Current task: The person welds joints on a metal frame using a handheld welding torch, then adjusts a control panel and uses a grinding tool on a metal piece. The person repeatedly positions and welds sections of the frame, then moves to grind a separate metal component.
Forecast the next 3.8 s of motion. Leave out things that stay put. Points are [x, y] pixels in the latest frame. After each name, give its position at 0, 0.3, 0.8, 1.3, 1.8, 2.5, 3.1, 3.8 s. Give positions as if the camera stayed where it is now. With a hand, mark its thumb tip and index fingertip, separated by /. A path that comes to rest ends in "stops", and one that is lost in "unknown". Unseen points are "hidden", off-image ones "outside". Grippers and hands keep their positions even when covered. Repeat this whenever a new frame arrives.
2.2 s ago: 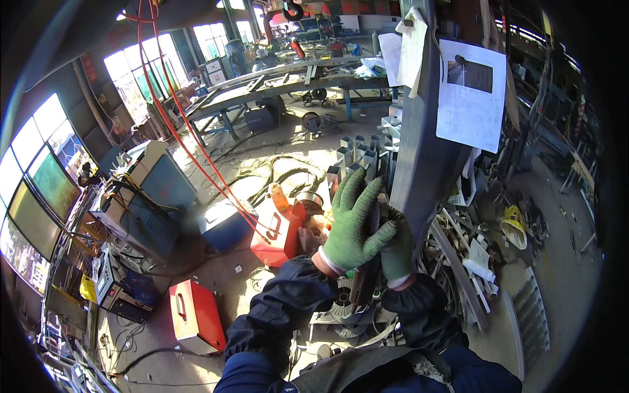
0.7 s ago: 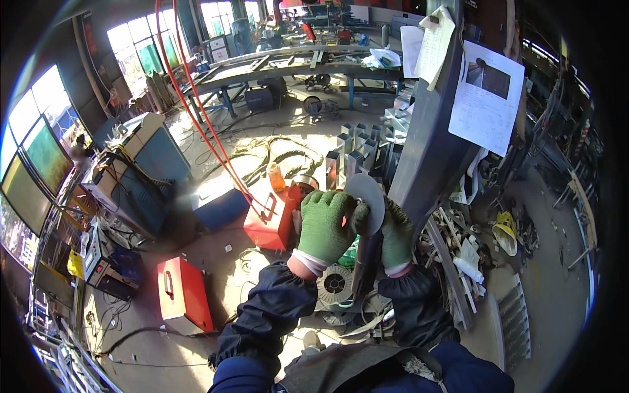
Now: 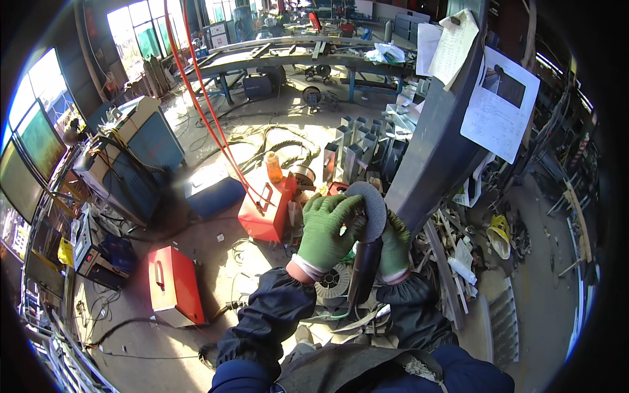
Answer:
black angle grinder: [367, 259] [371, 262] [364, 273] [362, 279] [357, 282] [375, 288] [365, 291] [344, 291]
large gray cutting disc: [366, 211] [365, 219] [366, 226] [368, 232] [361, 235] [366, 250] [354, 276] [326, 281]
left hand: [360, 214]/[354, 212] [360, 224]/[354, 230] [358, 230]/[353, 223] [354, 240]/[350, 232] [347, 241]/[344, 226] [356, 248]/[359, 249] [346, 263]/[351, 266] [313, 261]/[323, 262]
right hand: [380, 213]/[373, 206] [379, 221]/[372, 213] [381, 230]/[376, 221] [373, 240]/[375, 227] [363, 245]/[368, 231] [374, 254]/[377, 242] [362, 274]/[367, 263] [340, 279]/[346, 270]

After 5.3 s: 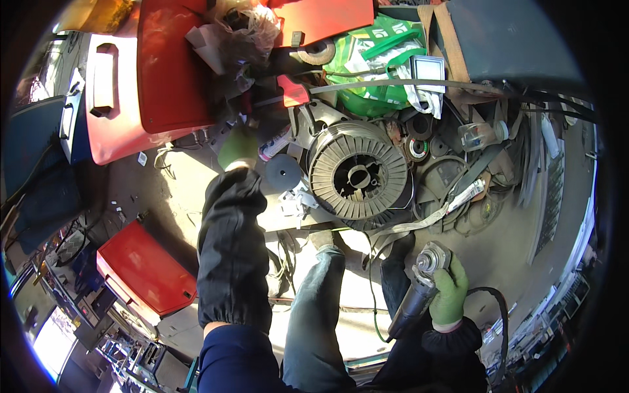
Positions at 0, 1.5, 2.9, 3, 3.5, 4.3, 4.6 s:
black angle grinder: [417, 293] outside outside outside hidden hidden hidden

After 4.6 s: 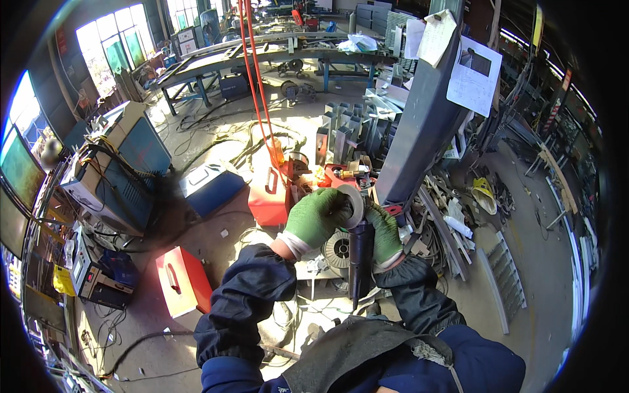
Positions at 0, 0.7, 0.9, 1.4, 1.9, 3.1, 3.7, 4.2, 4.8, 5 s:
small worn grinding disc: [349, 206] [352, 204] [353, 205] [359, 202] [362, 201] [366, 207] [356, 208] [347, 204] stops
left hand: [345, 211]/[341, 203] [354, 216]/[356, 207] [352, 211]/[353, 205] [357, 205]/[351, 198] [360, 213]/[363, 204] [362, 210]/[365, 193] [347, 213]/[352, 207] [349, 206]/[347, 203] [342, 203]/[346, 199] [337, 201]/[338, 199]
right hand: [365, 207]/[356, 200] [372, 202]/[359, 200] [372, 203]/[360, 199] [376, 202]/[366, 194] [380, 203]/[368, 200] [380, 210]/[367, 209] [377, 204]/[362, 207] [366, 202]/[354, 200] stops

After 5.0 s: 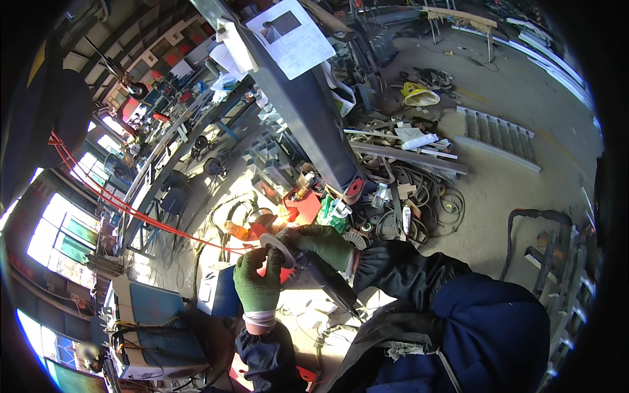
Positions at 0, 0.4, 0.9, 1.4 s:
small worn grinding disc: [277, 251] [276, 252] [278, 255] [267, 260]
left hand: [271, 255]/[270, 253] [274, 255]/[273, 257] [274, 255]/[271, 256] [273, 254]/[246, 242]
right hand: [291, 234]/[285, 238] [290, 236]/[284, 239] [290, 237]/[282, 240] [277, 259]/[267, 251]

